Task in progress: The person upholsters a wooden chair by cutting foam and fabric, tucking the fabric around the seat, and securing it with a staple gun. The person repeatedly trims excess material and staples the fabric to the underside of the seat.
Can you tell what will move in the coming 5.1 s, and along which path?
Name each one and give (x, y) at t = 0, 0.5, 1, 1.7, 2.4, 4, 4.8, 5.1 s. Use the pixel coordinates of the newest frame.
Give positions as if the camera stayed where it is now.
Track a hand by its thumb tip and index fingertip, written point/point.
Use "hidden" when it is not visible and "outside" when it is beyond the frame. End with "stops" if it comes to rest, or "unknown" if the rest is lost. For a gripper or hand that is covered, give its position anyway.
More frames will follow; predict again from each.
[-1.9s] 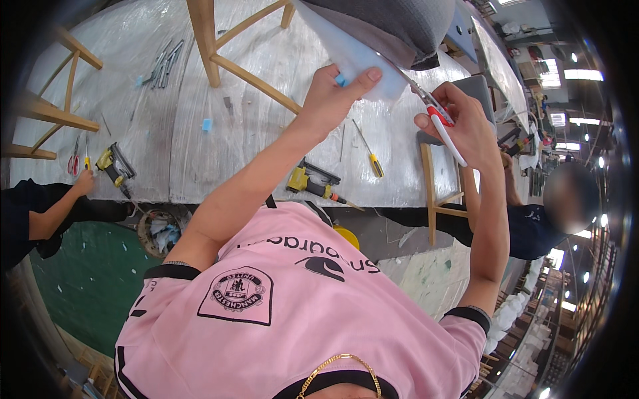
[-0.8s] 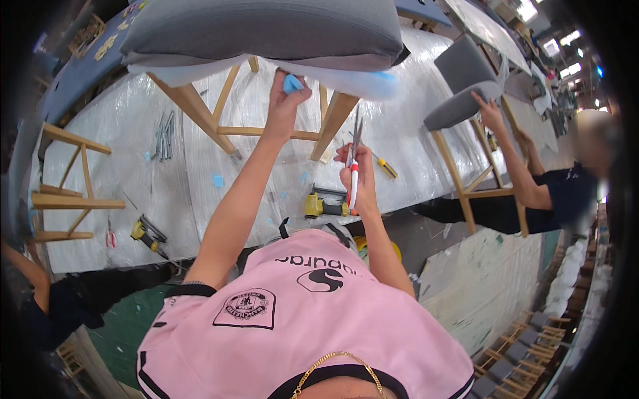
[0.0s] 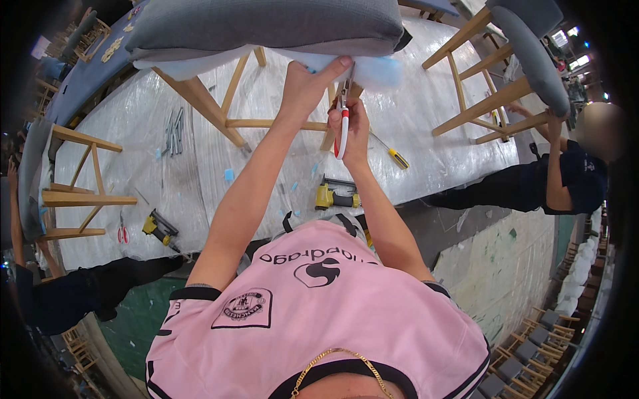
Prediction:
red and white scissors: (343, 110) (348, 111) (374, 134) (361, 157) (353, 190) (350, 210) (421, 127) (444, 34)
blue and white foam scraps: (312, 70) (313, 71) (327, 82) (353, 83) (352, 179) (405, 276) hidden hidden
left hand: (349, 63)/(337, 52) (352, 65)/(339, 58) (362, 69)/(356, 77) (376, 80)/(368, 95) (355, 195)/(353, 160) outside outside outside
right hand: (327, 110)/(336, 107) (329, 107)/(339, 107) (351, 132)/(369, 127) (354, 159)/(367, 151) (354, 184)/(359, 180) (406, 268)/(400, 278) (420, 123)/(424, 126) (440, 31)/(447, 28)

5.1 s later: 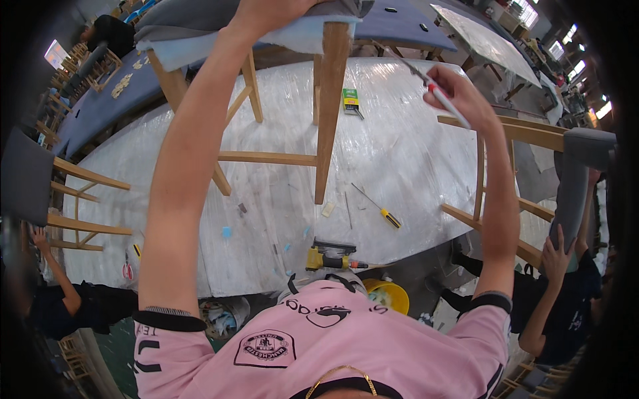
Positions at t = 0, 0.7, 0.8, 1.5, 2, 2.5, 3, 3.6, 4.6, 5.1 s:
red and white scissors: (431, 87) (411, 29) (408, 26) (408, 24) (409, 23) (405, 21) (405, 17) stops
right hand: (419, 96)/(429, 87) (411, 43)/(418, 40) (411, 41)/(419, 38) (415, 36)/(420, 32) (414, 35)/(421, 29) (410, 30)/(415, 30) (408, 25)/(413, 27) (409, 21)/(418, 25) (405, 20)/(409, 26) (400, 20)/(415, 24)

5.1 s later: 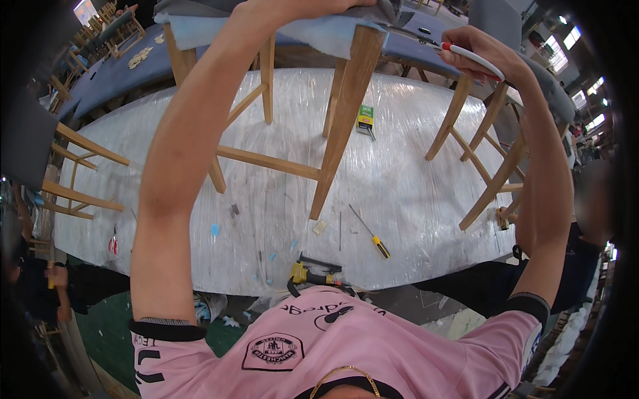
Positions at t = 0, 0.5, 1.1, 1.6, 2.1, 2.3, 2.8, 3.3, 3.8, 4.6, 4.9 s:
wooden chair with grey upholstery: (280, 66) (280, 66) (280, 66) (273, 90) (259, 144) stops
red and white scissors: (444, 46) (436, 43) (444, 56) (376, 186) (366, 185) (384, 165) (309, 239) (296, 272) (296, 270) (312, 262) (317, 258)
left hand: outside outside (378, 4)/outside (372, 55)/(380, 22) (363, 52)/(372, 17) (360, 56)/(367, 19) (356, 112)/(351, 94) (352, 156)/(346, 156) stops
right hand: (440, 57)/(453, 61) (428, 57)/(445, 55) (399, 45)/(400, 54) (343, 191)/(348, 192) (341, 197)/(345, 191) (350, 177)/(353, 172) (341, 241)/(304, 249) (335, 278)/(294, 281) (329, 275)/(294, 278) (352, 253)/(316, 282) (359, 250)/(321, 280)

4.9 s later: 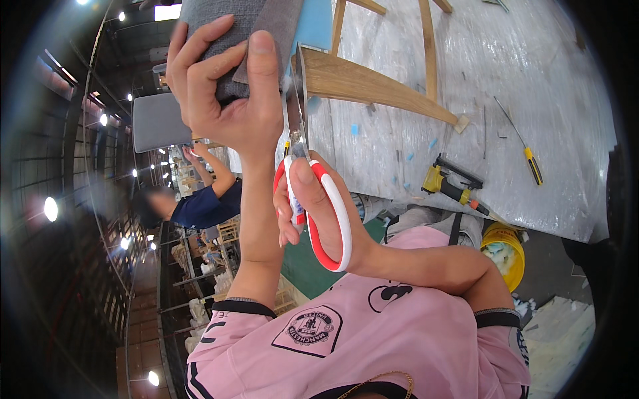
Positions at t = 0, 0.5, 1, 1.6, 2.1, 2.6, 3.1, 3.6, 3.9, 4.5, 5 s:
red and white scissors: (304, 165) (357, 170) (318, 48) (310, 36) (536, 155) (535, 176) stops
thin blue foam strip: (326, 97) (326, 97) (326, 97) (326, 97) (326, 97) (326, 97) (326, 97) (326, 97) (311, 49) hidden hidden
left hand: (270, 36)/(249, 48) (270, 37)/(252, 48) (278, 33)/(261, 42) (283, 140)/(297, 124) (290, 102)/(302, 98) (275, 92)/(307, 87) (281, 106)/(266, 99) (268, 84)/(244, 86) (258, 50)/(229, 47) outside outside
right hand: (293, 161)/(294, 192) (317, 175)/(344, 168) (294, 48)/(330, 24) (328, 46)/(351, 26) (530, 150)/(539, 154) (507, 113)/(514, 106) (346, 83)/(358, 71) (337, 106)/(345, 96) (312, 51)/(326, 32) outside outside

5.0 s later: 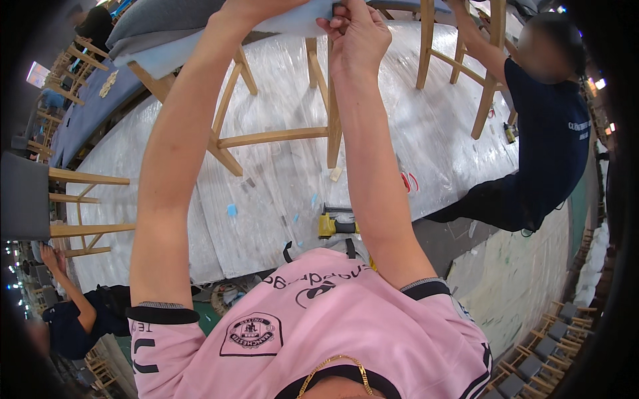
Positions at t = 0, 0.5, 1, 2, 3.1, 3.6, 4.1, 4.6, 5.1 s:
red and white scissors: (407, 180) (407, 180) (407, 180) (407, 180) (407, 180) (411, 172) (374, 220) (307, 235) (295, 207)
left hand: outside outside (337, 25)/(314, 21) (322, 135)/(332, 134) (293, 116)/(270, 101) (298, 90)/(301, 80) (284, 164)/(276, 137) (298, 106)/(298, 93) (303, 106)/(297, 89)
right hand: outside/(338, 1) (354, 0)/(345, 3) (370, 60)/(358, 64) (345, 69)/(341, 93) (402, 189)/(409, 187) (394, 181)/(406, 177) (350, 209)/(349, 209) (314, 199)/(319, 180) (295, 167)/(307, 141)

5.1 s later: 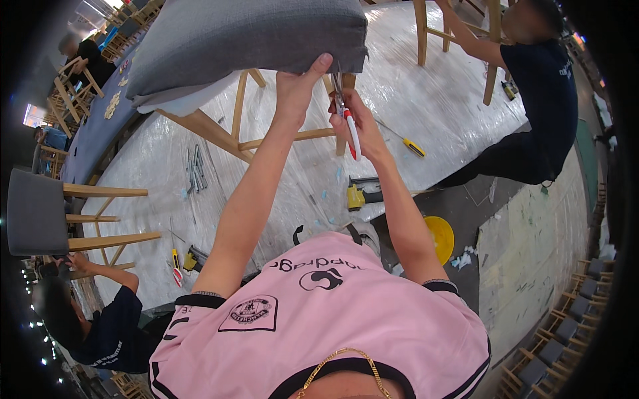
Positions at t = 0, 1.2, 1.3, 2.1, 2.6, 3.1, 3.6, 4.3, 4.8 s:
wooden chair with grey upholstery: (250, 62) (250, 62) (250, 62) (250, 62) (250, 62) (250, 62) (250, 62) (250, 62) outside
red and white scissors: (345, 113) (340, 106) (339, 108) (338, 112) (369, 154) (380, 164) (385, 169) (392, 157) (401, 155)
left hand: (330, 57)/(320, 50) (330, 57)/(321, 54) (328, 57)/(321, 54) (330, 57)/(323, 56) (332, 59)/(324, 54) (325, 54)/(314, 46) (341, 13)/outside outside (164, 115)/(173, 107)
right hand: (327, 115)/(333, 98) (321, 108)/(326, 94) (321, 109)/(326, 94) (322, 111)/(328, 99) (359, 154)/(359, 147) (372, 165)/(372, 161) (381, 163)/(379, 160) (388, 149)/(394, 147) (320, 47)/(330, 36)

